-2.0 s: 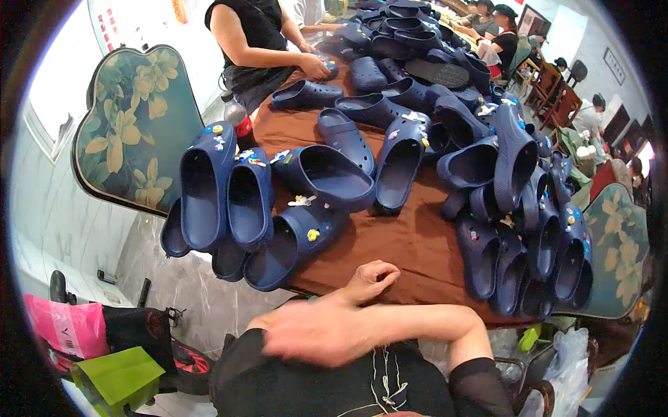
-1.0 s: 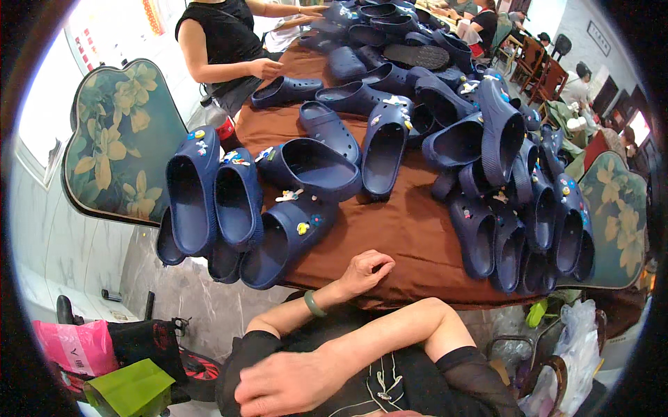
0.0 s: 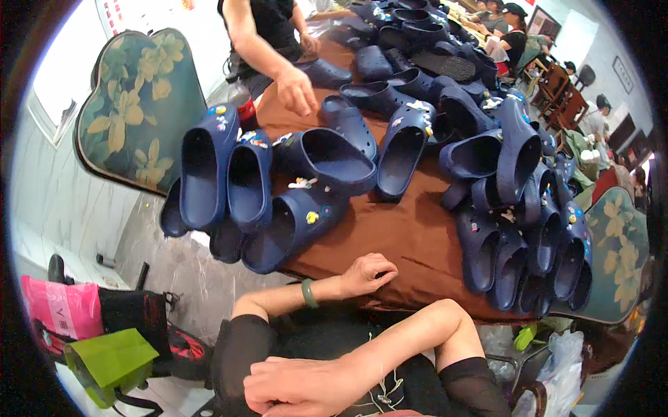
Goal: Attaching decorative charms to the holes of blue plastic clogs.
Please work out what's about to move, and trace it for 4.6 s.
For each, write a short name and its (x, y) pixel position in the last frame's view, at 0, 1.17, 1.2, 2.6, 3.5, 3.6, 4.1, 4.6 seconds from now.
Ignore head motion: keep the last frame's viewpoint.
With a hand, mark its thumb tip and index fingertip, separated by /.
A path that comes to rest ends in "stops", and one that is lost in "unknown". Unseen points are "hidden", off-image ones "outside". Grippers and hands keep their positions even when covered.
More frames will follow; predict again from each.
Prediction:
navy blue plastic clog: (207, 167) (207, 167) (207, 167) (359, 260) (364, 250) (361, 253) (366, 248) (364, 244)
round yellow charm: (220, 109) (220, 109) (220, 109) (396, 247) (398, 231) (398, 233) hidden hidden
blue flower charm: (212, 111) (212, 111) (212, 111) (393, 235) (392, 221) (392, 222) (393, 220) (404, 221)
white bear charm: hidden hidden hidden (348, 235) (358, 229) (358, 232) (358, 230) (370, 221)
white bear charm: (220, 123) (220, 123) (220, 123) (374, 268) (390, 250) (389, 252) (389, 251) (396, 248)
pink and blue charm: hidden hidden hidden (327, 245) (345, 242) (345, 244) (345, 243) (356, 230)
pink and teal charm: hidden hidden hidden (357, 279) (381, 265) (382, 266) (383, 266) (385, 259)
left hand: (394, 274)/(394, 271) (272, 239)/(278, 236) (246, 224)/(248, 218) (347, 264)/(357, 249) (373, 252)/(379, 239) (373, 254)/(381, 242) (373, 254)/(379, 246) (380, 245)/(389, 237)
right hand: outside/(269, 414) (398, 231)/(401, 231) (397, 232)/(401, 231) (411, 224)/(404, 224) (391, 240)/(399, 210) (392, 242)/(398, 214) (422, 215)/(418, 211) (397, 236)/(397, 212)

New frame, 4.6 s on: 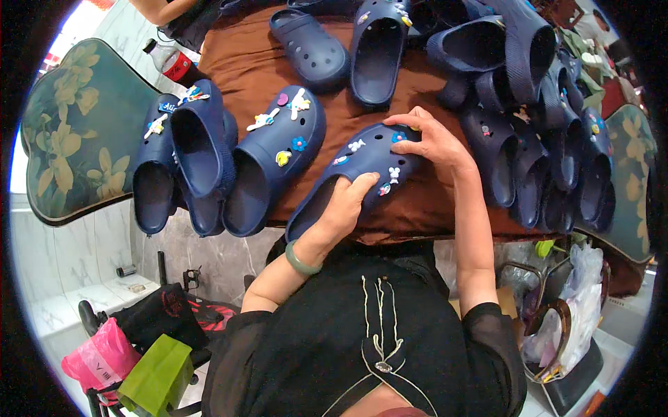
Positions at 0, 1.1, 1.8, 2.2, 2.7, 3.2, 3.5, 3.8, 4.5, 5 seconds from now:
navy blue plastic clog: (355, 175) (348, 192) (348, 183) (348, 181) (351, 185) (350, 182) (350, 181) (352, 183) (354, 172) (355, 166)
white bear charm: (395, 175) (400, 183) (396, 178) (396, 179) hidden hidden hidden hidden (386, 171) (416, 182)
left hand: (375, 173)/(384, 159) (381, 189)/(377, 164) (377, 183)/(375, 161) (377, 183)/(377, 164) (383, 187)/(387, 174) (384, 193)/(387, 179) (384, 191)/(386, 177) (381, 189)/(385, 179) (371, 178)/(375, 161) (366, 159)/(374, 157)
right hand: (394, 155)/(388, 126) (361, 155)/(353, 140) (348, 147)/(358, 140) (349, 142)/(356, 137) (334, 178)/(335, 168) (333, 169)/(349, 160) (334, 166)/(350, 159) (332, 134)/(348, 140) (387, 178)/(388, 158) (417, 160)/(411, 168)

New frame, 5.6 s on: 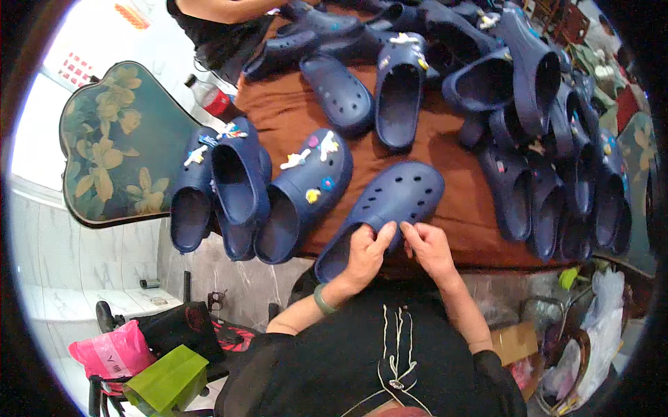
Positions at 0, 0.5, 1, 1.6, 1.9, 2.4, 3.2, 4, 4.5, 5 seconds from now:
round yellow charm: hidden hidden hidden hidden (463, 190) (463, 192) (417, 182) (416, 189) (414, 187) (417, 180)
pink and teal charm: (403, 228) hidden hidden (443, 200) stops
left hand: (389, 225)/(394, 222) (389, 218)/(397, 215) (393, 217)/(397, 209) (394, 222)/(396, 211) (387, 218)/(391, 205) (394, 235)/(390, 219) (398, 234)/(397, 216) (395, 233)/(394, 215) (398, 234)/(395, 214) (400, 233)/(396, 211)
right hand: (402, 225)/(407, 246) (418, 218)/(420, 228) (442, 188)/(449, 184) (460, 192)/(457, 176) (480, 182)/(477, 174) (464, 194)/(467, 184) (416, 189)/(416, 174) (417, 191)/(424, 184) (414, 192)/(419, 184) (420, 188)/(418, 177)

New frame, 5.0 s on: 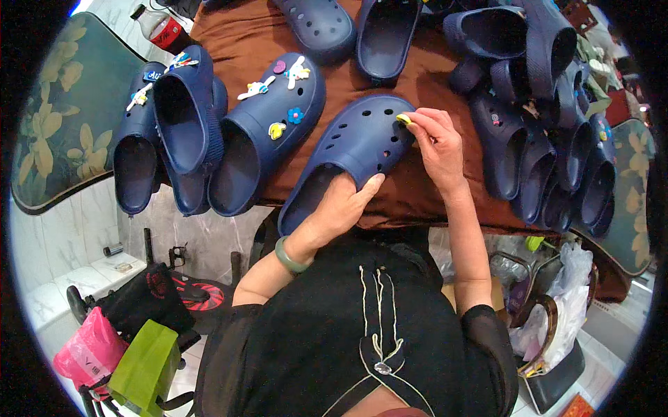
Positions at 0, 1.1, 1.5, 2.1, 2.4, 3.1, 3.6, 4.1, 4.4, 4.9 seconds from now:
blue flower charm: (435, 127) (435, 127) hidden hidden hidden (436, 115) (366, 112) hidden hidden hidden
right hand: (406, 128)/(405, 115) (408, 128)/(408, 115) (407, 132)/(407, 122) (398, 128)/(404, 123) (415, 134)/(423, 126) (442, 119)/(443, 112) (376, 120)/(370, 109) (372, 121)/(370, 114) (363, 108)/(370, 102) (355, 111)/(361, 102)

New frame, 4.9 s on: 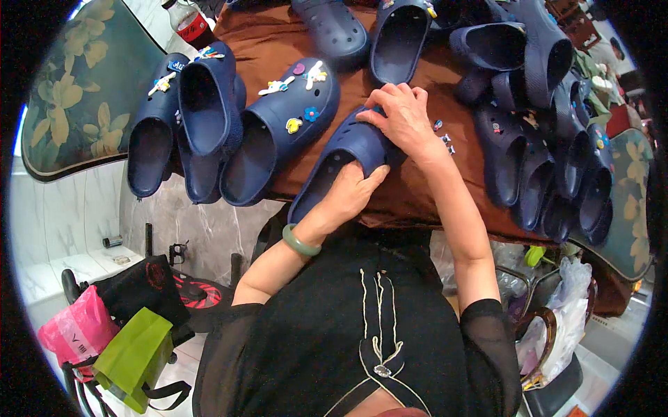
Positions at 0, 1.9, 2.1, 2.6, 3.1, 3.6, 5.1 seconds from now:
navy blue plastic clog: (350, 156) (358, 152) (361, 142) (364, 145) (362, 142) (360, 145) (362, 135)
round yellow charm: hidden (405, 129) (398, 111) (400, 120) (398, 118) (400, 120) (397, 109)
blue flower charm: hidden (371, 116) (367, 100) (370, 108) (366, 106) (368, 106) (365, 97)
white bear charm: (451, 148) (451, 148) (451, 148) (451, 148) (451, 148) (451, 148) (450, 127)
pink and blue charm: (438, 124) (438, 124) (438, 124) (438, 124) (438, 124) (437, 123) (391, 135)
left hand: (387, 170)/(384, 151) (356, 138)/(371, 123) (341, 119)/(366, 116) (359, 146)/(371, 139) (360, 148)/(370, 144) (369, 155)/(376, 141) (377, 155)/(376, 134)
right hand: (365, 113)/(371, 105) (392, 113)/(395, 95) (460, 123)/(458, 120) (427, 156)/(432, 148) (443, 142)/(449, 136) (440, 122)/(443, 117) (443, 137)/(450, 123)

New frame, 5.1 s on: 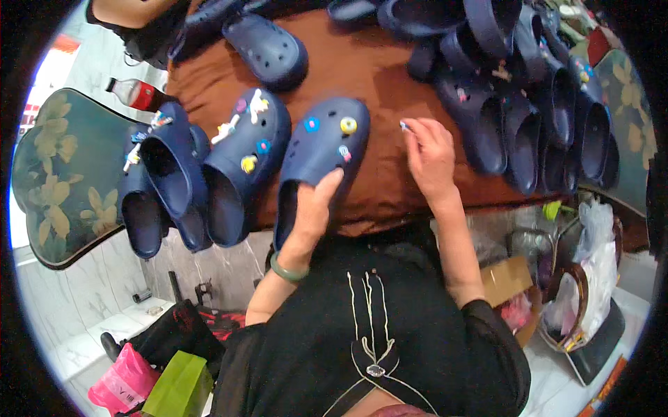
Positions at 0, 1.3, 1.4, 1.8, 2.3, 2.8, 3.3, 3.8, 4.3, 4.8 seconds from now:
navy blue plastic clog: (320, 162) (325, 170) (326, 169) (327, 172) (326, 175) (320, 196) (318, 185) (319, 182) (328, 185) (322, 166)
round yellow charm: (348, 125) (370, 139) (370, 139) (372, 145) (370, 139) (374, 141) (378, 142) (382, 144) (369, 141) (356, 140)
blue flower charm: (311, 125) (335, 131) (336, 130) (340, 135) (334, 132) hidden hidden hidden hidden (322, 131)
white bear charm: (404, 126) (398, 147) (398, 147) (406, 152) (398, 143) (323, 165) (318, 171) (317, 165) (319, 184) (292, 169)
pink and blue charm: (344, 154) (359, 167) (360, 166) (362, 172) (357, 170) hidden hidden hidden hidden (348, 167)
left hand: (338, 177)/(335, 155) (355, 181)/(355, 154) (357, 181)/(357, 153) (359, 185)/(359, 159) (343, 173)/(351, 159) (363, 187)/(360, 161) (365, 183)/(364, 162) (358, 174)/(359, 159) (312, 173)/(330, 163) (281, 170)/(299, 156)
right hand: (404, 136)/(406, 120) (400, 151)/(399, 142) (400, 151)/(400, 141) (407, 154)/(406, 146) (404, 149)/(400, 140) (339, 160)/(326, 157) (338, 166)/(322, 166) (323, 168)/(319, 163) (327, 183)/(327, 180) (440, 146)/(441, 142)

